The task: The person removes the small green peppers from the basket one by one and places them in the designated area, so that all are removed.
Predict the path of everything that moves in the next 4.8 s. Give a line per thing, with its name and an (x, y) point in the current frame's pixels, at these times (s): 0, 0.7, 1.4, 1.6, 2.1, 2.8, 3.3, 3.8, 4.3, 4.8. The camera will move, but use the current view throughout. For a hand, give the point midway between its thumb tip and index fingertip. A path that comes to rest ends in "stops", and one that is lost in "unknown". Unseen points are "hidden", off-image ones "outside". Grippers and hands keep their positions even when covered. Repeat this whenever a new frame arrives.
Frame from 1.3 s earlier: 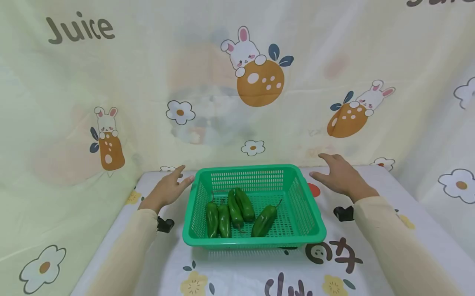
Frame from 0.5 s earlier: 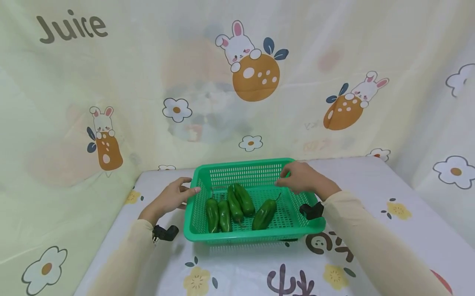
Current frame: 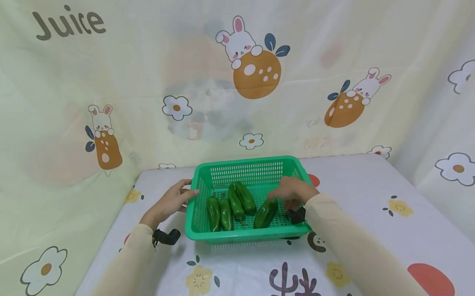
small green pepper: (266, 213) (266, 215) (268, 214) (269, 213) (273, 207) (283, 193) (292, 187) (301, 184) (314, 174) (321, 175)
right hand: (280, 198) (271, 203) (271, 203) (272, 202) (277, 195) (288, 180) (291, 177) (300, 172) (314, 163) (322, 164)

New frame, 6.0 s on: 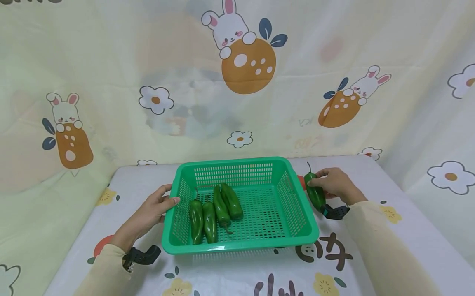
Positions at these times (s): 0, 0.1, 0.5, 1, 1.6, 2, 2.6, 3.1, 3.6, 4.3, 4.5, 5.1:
right hand: (317, 181) (317, 181) (317, 183) (316, 184) (317, 184) (318, 181) (314, 169) (291, 159) (260, 167) (239, 185) (237, 189) (238, 195)

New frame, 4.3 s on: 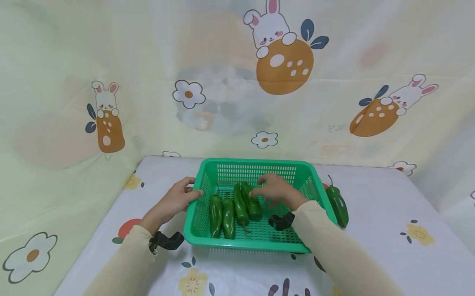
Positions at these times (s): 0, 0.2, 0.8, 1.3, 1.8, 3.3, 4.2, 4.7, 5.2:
small green pepper: (252, 201) (252, 202) (253, 202) (257, 200) (267, 188) (322, 175) (351, 185) (357, 192) (359, 198)
right hand: (261, 186) (259, 189) (259, 195) (263, 192) (273, 184) (326, 173) (355, 181) (362, 189) (364, 195)

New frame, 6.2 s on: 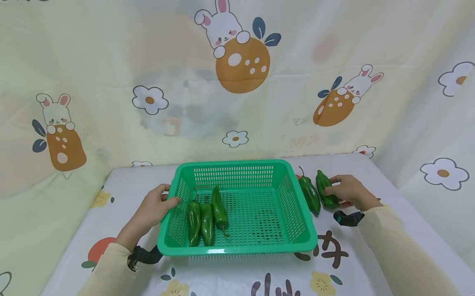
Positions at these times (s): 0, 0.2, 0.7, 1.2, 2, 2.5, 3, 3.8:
right hand: (332, 186) (331, 187) (330, 188) (331, 188) (330, 182) (318, 172) (302, 164) (263, 168)

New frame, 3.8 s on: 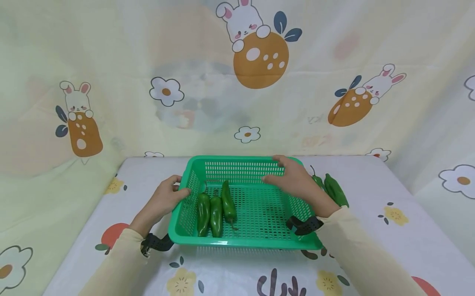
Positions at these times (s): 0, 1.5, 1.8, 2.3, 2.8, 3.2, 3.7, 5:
small green pepper: (229, 203) (229, 203) (229, 204) (232, 203) (234, 203) (234, 202) (237, 197) (256, 185)
right hand: (274, 165) (237, 187) (235, 191) (235, 196) (238, 197) (238, 197) (242, 194) (260, 184)

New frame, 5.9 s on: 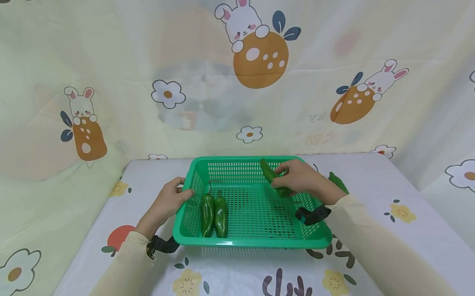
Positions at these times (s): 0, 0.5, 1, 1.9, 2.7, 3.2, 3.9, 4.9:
small green pepper: (275, 178) (286, 176) (298, 173) (322, 168) (341, 172) (348, 175) (353, 182) (354, 187)
right hand: (278, 177) (288, 175) (300, 172) (325, 166) (343, 171) (350, 174) (357, 182) (358, 188)

